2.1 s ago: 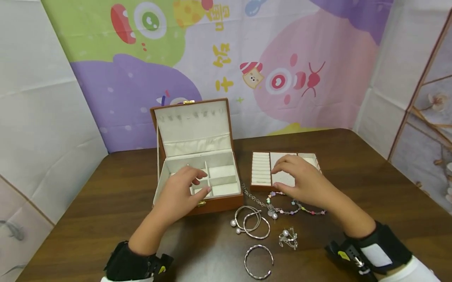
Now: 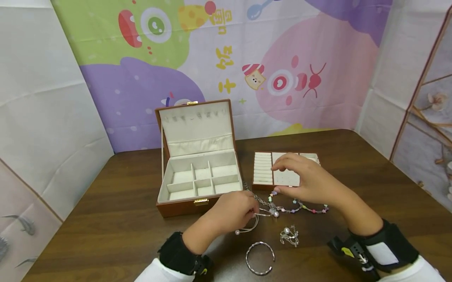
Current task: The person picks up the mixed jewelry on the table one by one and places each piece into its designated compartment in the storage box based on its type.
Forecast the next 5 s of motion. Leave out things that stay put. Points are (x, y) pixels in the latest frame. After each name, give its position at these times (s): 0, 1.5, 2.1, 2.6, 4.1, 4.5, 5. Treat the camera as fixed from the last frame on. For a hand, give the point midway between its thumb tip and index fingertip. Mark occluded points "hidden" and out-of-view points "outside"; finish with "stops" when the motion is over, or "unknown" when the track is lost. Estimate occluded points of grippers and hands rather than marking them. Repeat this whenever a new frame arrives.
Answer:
thin silver bangle: (263, 211) (239, 160) (241, 155) (243, 157) (202, 152) (191, 153) (189, 157)
left hand: (251, 210) (226, 159) (226, 159) (229, 160) (191, 153) (183, 152) (182, 153)
right hand: (270, 179) (256, 166) (250, 166) (254, 162) (242, 162) (235, 166) (234, 168)

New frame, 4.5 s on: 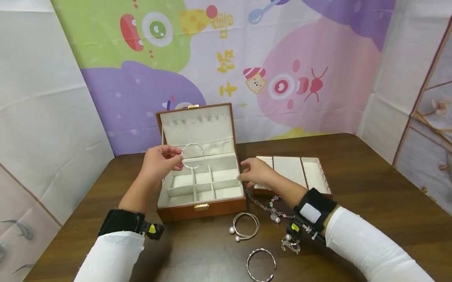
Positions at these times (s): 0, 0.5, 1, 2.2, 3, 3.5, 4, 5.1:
thin silver bangle: (192, 156) (190, 160) (182, 173) (182, 178) (181, 183) stops
left hand: (183, 155) (182, 156) (176, 165) (176, 170) (187, 166) (191, 163) (196, 172) (207, 191)
right hand: (236, 169) (235, 172) (235, 172) (235, 172) (235, 172) (240, 172) (254, 175) (267, 185)

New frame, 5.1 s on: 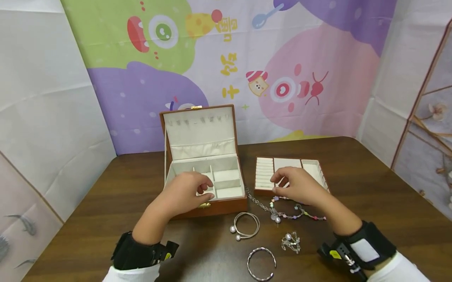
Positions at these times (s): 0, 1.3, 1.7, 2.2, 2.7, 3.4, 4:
silver chain necklace with pendant: (262, 205) (263, 205) (262, 204) (263, 200) (280, 195) (262, 154) (247, 138)
left hand: (210, 190) (217, 192) (217, 193) (217, 193) (220, 192) (236, 175) (238, 176)
right hand: (269, 185) (282, 209) (279, 196) (270, 182) (269, 163) (247, 112) (242, 96)

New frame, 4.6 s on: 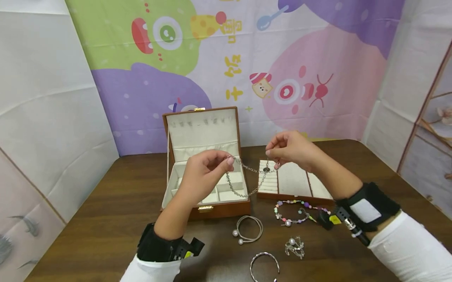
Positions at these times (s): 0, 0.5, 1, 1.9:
left hand: (231, 161) (236, 147) (239, 138) unknown
right hand: (264, 152) (259, 179) (258, 187) unknown

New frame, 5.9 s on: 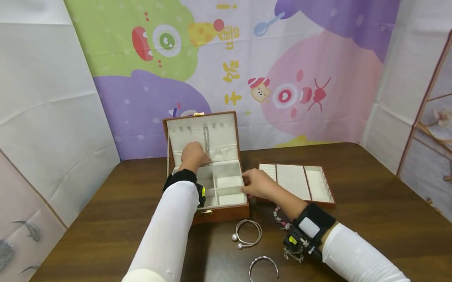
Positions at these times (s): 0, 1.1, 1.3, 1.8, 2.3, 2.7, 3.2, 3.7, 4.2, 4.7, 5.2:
left hand: (205, 159) (209, 159) (206, 161) (202, 152) (200, 136) (203, 133) (206, 137) (206, 140) (204, 146) (204, 147) (207, 150)
right hand: (237, 180) (237, 181) (238, 184) (241, 185) (232, 165) (216, 145) (221, 152) (220, 152) (221, 152) (223, 149) (238, 162)

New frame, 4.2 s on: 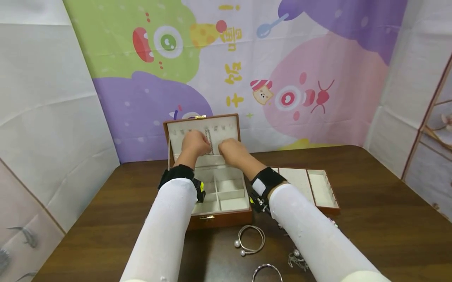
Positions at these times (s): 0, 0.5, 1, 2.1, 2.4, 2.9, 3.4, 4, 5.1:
colorful beaded necklace: (286, 226) (286, 226) (286, 226) (286, 226) (286, 226) (286, 226) (298, 231) (307, 232) (307, 213)
pearl earring: (290, 233) (290, 233) (290, 233) (290, 233) (290, 233) (290, 233) (291, 236) (289, 253) (289, 253)
left hand: (205, 149) (205, 150) (208, 153) (221, 197) (222, 202) (224, 204) (226, 206) stops
right hand: (223, 154) (225, 152) (240, 165) (272, 197) (278, 202) (287, 221) (290, 224) (297, 225) (295, 182)

